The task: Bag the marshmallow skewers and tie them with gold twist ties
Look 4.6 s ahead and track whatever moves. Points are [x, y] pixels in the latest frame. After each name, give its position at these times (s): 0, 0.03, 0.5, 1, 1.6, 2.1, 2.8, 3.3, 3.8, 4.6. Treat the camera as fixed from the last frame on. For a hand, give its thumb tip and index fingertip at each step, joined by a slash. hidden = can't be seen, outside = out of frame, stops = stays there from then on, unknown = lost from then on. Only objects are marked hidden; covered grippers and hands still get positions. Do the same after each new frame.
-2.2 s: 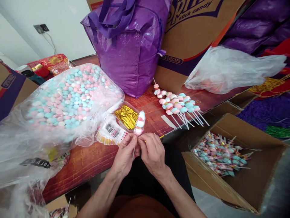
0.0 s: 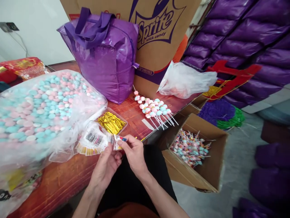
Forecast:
marshmallow skewer: hidden hidden hidden hidden [145, 117] [133, 128] [128, 135] [123, 138] [115, 135] [106, 141]
clear printed candy bag: [116, 142] [117, 142] [120, 139] [117, 130] [108, 126] [102, 129] [105, 130] [112, 134] [113, 133] [104, 140]
left hand: [111, 142]/[117, 144] [112, 142]/[115, 143] [116, 134]/[114, 137] [110, 125]/[107, 128] [99, 123]/[100, 127] [94, 125]/[95, 130] [98, 125]/[98, 130] [107, 127]/[106, 127] [118, 133]/[120, 135] [110, 143]/[112, 140]
right hand: [118, 141]/[120, 145] [119, 141]/[121, 146] [132, 136]/[137, 149] [155, 118]/[154, 118] [152, 125]/[153, 128] [143, 138]/[147, 143] [141, 145]/[143, 151] [137, 145]/[139, 151] [125, 144]/[126, 151] [113, 153]/[116, 161]

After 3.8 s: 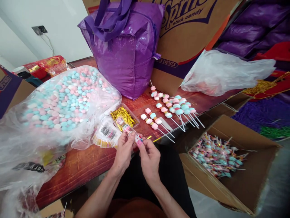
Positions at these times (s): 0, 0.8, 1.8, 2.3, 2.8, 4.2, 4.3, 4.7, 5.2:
marshmallow skewer: [130, 131] [120, 136] [116, 134] [120, 136] [120, 132] [130, 126] [131, 126] [130, 126] [136, 132]
clear printed candy bag: [127, 129] [118, 135] [115, 132] [120, 135] [120, 130] [130, 125] [131, 125] [130, 125] [137, 131]
gold twist tie: [149, 137] [149, 137] [145, 140] [143, 140] [139, 139] [121, 140] [122, 142] [126, 139] [128, 148]
left hand: [133, 130]/[135, 132] [125, 139]/[126, 136] [121, 144]/[125, 143] [125, 147]/[129, 143] [123, 143]/[122, 143] [128, 141]/[126, 139] [129, 140]/[127, 140] [128, 135]/[126, 137] [132, 142]/[128, 146]
right hand: [140, 141]/[140, 149] [127, 149]/[130, 157] [143, 142]/[151, 136] [143, 142]/[150, 135] [142, 140]/[144, 135] [130, 137]/[131, 139] [130, 137]/[131, 140] [131, 140]/[130, 141] [132, 146]/[136, 148]

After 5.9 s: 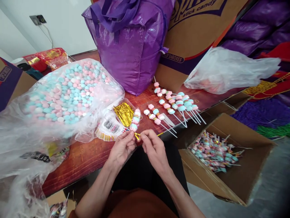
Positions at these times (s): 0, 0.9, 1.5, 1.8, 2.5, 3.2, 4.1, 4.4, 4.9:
marshmallow skewer: [135, 122] [147, 149] [176, 133] hidden hidden hidden hidden hidden hidden
marshmallow skewer: [152, 117] [152, 117] [152, 117] [152, 117] [152, 117] [152, 117] [153, 131] [149, 134] [141, 132]
clear printed candy bag: [135, 121] [147, 150] [176, 132] hidden hidden hidden hidden hidden hidden
clear printed candy bag: hidden hidden hidden [115, 129] [138, 136] [138, 132] [125, 122] [126, 123] [135, 127]
gold twist tie: [137, 137] [155, 139] [173, 149] hidden hidden hidden hidden hidden hidden
right hand: [142, 136]/[140, 139] [156, 142]/[153, 144] [178, 153]/[173, 154] [188, 143]/[181, 139] [143, 136]/[144, 144] [151, 134]/[148, 146] [167, 143]/[165, 145] [165, 147]/[163, 148] [157, 144]/[153, 147]

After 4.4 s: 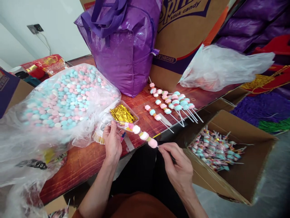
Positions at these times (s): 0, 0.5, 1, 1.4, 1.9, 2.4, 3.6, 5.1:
marshmallow skewer: [145, 136] [137, 135] [128, 131] [122, 125] [110, 129] [102, 125] [132, 123] [139, 121]
clear printed candy bag: [121, 126] [130, 130] [126, 129] [121, 124] [109, 128] [101, 123] [133, 122] [139, 120]
left hand: [115, 120]/[115, 123] [125, 125]/[127, 125] [128, 127]/[131, 129] [131, 131]/[134, 132] [122, 135]/[125, 132] [106, 132]/[107, 132] [126, 135]/[127, 137] [139, 134]/[137, 132]
right hand: [161, 149]/[158, 149] [152, 146]/[149, 149] [139, 142]/[140, 147] [134, 143]/[133, 149] [125, 140]/[124, 147] [130, 119]/[128, 121] [127, 135]/[130, 139] [143, 139]/[137, 142]

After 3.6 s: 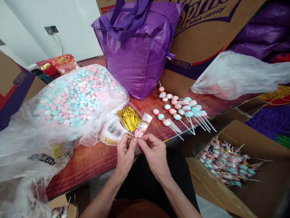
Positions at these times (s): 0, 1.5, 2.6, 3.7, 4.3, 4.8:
marshmallow skewer: [143, 127] [150, 125] hidden hidden hidden hidden
clear printed candy bag: [144, 125] [150, 124] hidden hidden hidden hidden
clear printed candy bag: hidden hidden [121, 135] [141, 142] [139, 133] [130, 127]
left hand: [136, 138]/[136, 141] [150, 139]/[147, 136] [120, 134]/[120, 136] [139, 133]/[139, 143] [131, 125]/[129, 130] [122, 120]/[122, 126]
right hand: [137, 138]/[139, 143] [154, 144]/[147, 147] [208, 150]/[207, 151] [153, 140]/[151, 151] [172, 130]/[168, 138] [174, 133]/[170, 134]

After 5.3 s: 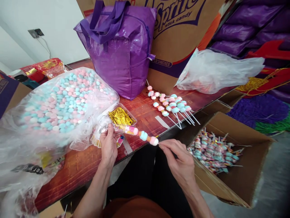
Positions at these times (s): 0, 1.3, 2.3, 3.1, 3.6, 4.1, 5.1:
marshmallow skewer: [144, 136] [124, 128] [116, 129] [114, 126] [112, 123] [126, 122] [133, 127]
clear printed candy bag: [124, 129] [123, 126] [115, 127] [113, 124] [109, 122] [124, 121] [132, 125]
gold twist tie: hidden hidden hidden hidden hidden [123, 135] [127, 139]
left hand: [112, 123]/[113, 126] [131, 136]/[134, 137] [113, 138]/[116, 144] [112, 135]/[114, 137] [110, 133]/[108, 135] [122, 134]/[119, 135] [128, 138]/[129, 140]

